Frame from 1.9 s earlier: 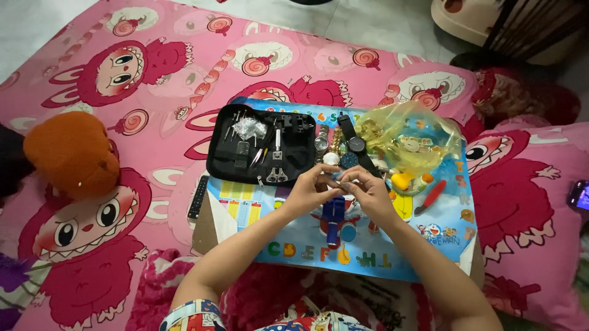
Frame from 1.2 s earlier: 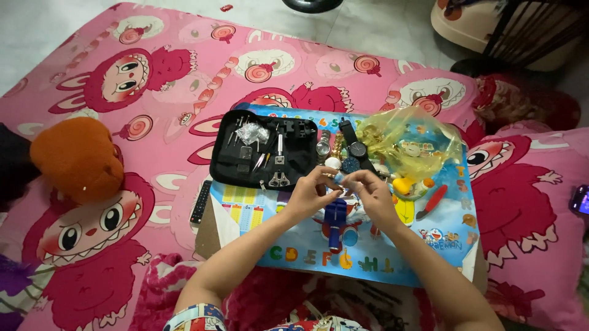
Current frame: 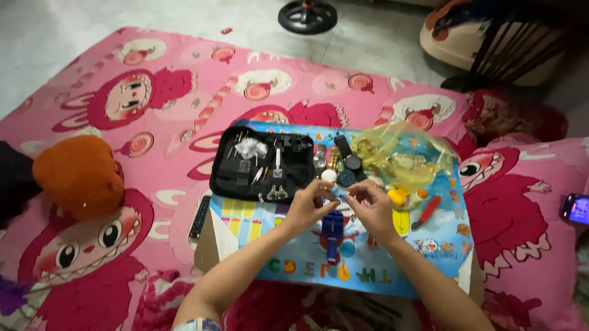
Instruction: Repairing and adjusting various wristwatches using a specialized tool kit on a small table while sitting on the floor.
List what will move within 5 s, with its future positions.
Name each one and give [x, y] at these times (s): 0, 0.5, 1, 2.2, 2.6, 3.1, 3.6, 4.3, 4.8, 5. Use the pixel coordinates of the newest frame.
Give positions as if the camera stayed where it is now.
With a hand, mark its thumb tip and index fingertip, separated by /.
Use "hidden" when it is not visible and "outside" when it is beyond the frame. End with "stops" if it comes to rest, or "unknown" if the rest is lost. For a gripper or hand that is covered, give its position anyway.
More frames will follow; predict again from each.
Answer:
right hand: [345, 198]/[348, 191] [348, 197]/[350, 188] [341, 197]/[336, 192] [342, 197]/[340, 198] stops

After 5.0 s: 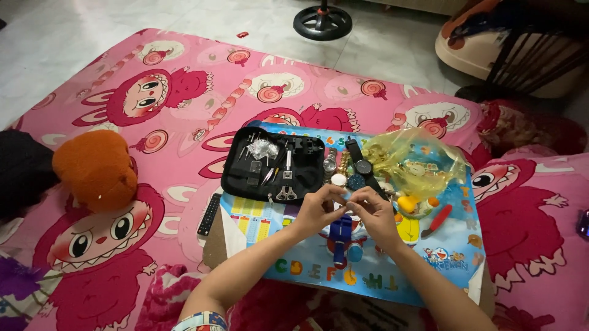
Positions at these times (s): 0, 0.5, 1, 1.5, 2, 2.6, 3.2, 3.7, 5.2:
small metal watch band piece: [346, 200] [336, 192] stops

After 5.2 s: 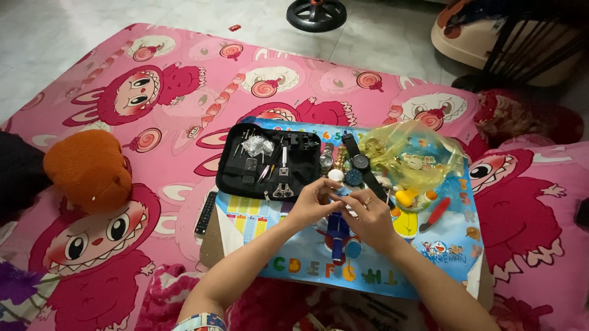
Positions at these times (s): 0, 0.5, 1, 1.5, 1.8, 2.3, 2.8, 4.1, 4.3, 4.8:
small metal watch band piece: [334, 192] [335, 192] [334, 192] [336, 192] [334, 191] [334, 193] [335, 194] [328, 204] stops
left hand: [341, 204]/[341, 188] [342, 204]/[341, 188] [343, 204]/[341, 188] [342, 204]/[341, 187] [342, 204]/[341, 187] [340, 207]/[343, 189] [341, 205]/[342, 189] [339, 208]/[340, 203] stops
right hand: [341, 202]/[342, 201] [341, 202]/[341, 200] [341, 203]/[341, 201] [341, 202]/[341, 200] [341, 201]/[341, 200] [339, 201]/[338, 202] [337, 204]/[337, 201] [330, 252]/[327, 228] [331, 253]/[328, 230] [343, 252]/[343, 228]

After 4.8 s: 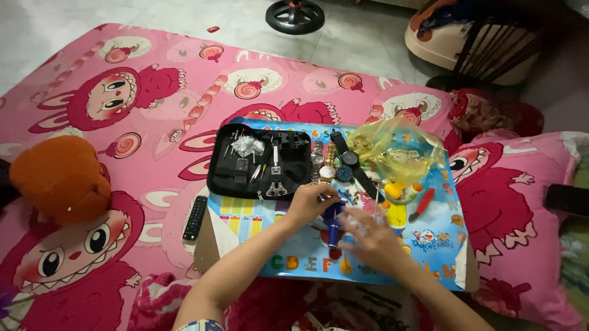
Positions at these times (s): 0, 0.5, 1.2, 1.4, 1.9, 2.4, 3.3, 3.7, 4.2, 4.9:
small metal watch band piece: [324, 197] [327, 197] [327, 197] [326, 198] [333, 195] [331, 194] [331, 192] [329, 189] [332, 189] [339, 183]
small watchmaker's hammer: [376, 204] [376, 211] [379, 204] [383, 202] [358, 214] [351, 212] [375, 201] [386, 212] [406, 239] [406, 239]
left hand: [336, 200]/[337, 195] [336, 200]/[336, 195] [335, 200]/[335, 194] [334, 199]/[334, 194] [334, 200]/[332, 188] [332, 199]/[332, 187] [332, 195]/[334, 188] [332, 192]/[331, 189] [328, 187]/[332, 187] [330, 185]/[341, 184]
right hand: [341, 245]/[341, 221] [380, 225]/[383, 213] [375, 228]/[387, 208] [382, 215]/[386, 210] [364, 226]/[361, 226] [356, 227]/[354, 226] [377, 220]/[381, 220] [388, 219]/[394, 215] [376, 182]/[384, 183] [362, 188]/[364, 189]

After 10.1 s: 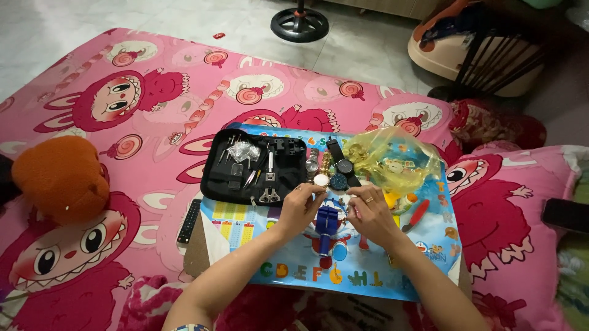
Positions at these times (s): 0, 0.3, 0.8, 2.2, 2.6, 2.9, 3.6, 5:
small metal watch band piece: [327, 191] [326, 192] [326, 192] [328, 193] [325, 195] [325, 196] [329, 199] [318, 199]
right hand: [346, 204]/[348, 202] [344, 206]/[349, 206] [344, 206]/[347, 207] [347, 204]/[346, 206] [344, 204]/[346, 206] [337, 209]/[334, 206] [338, 211]/[337, 208] [373, 217]/[374, 217]

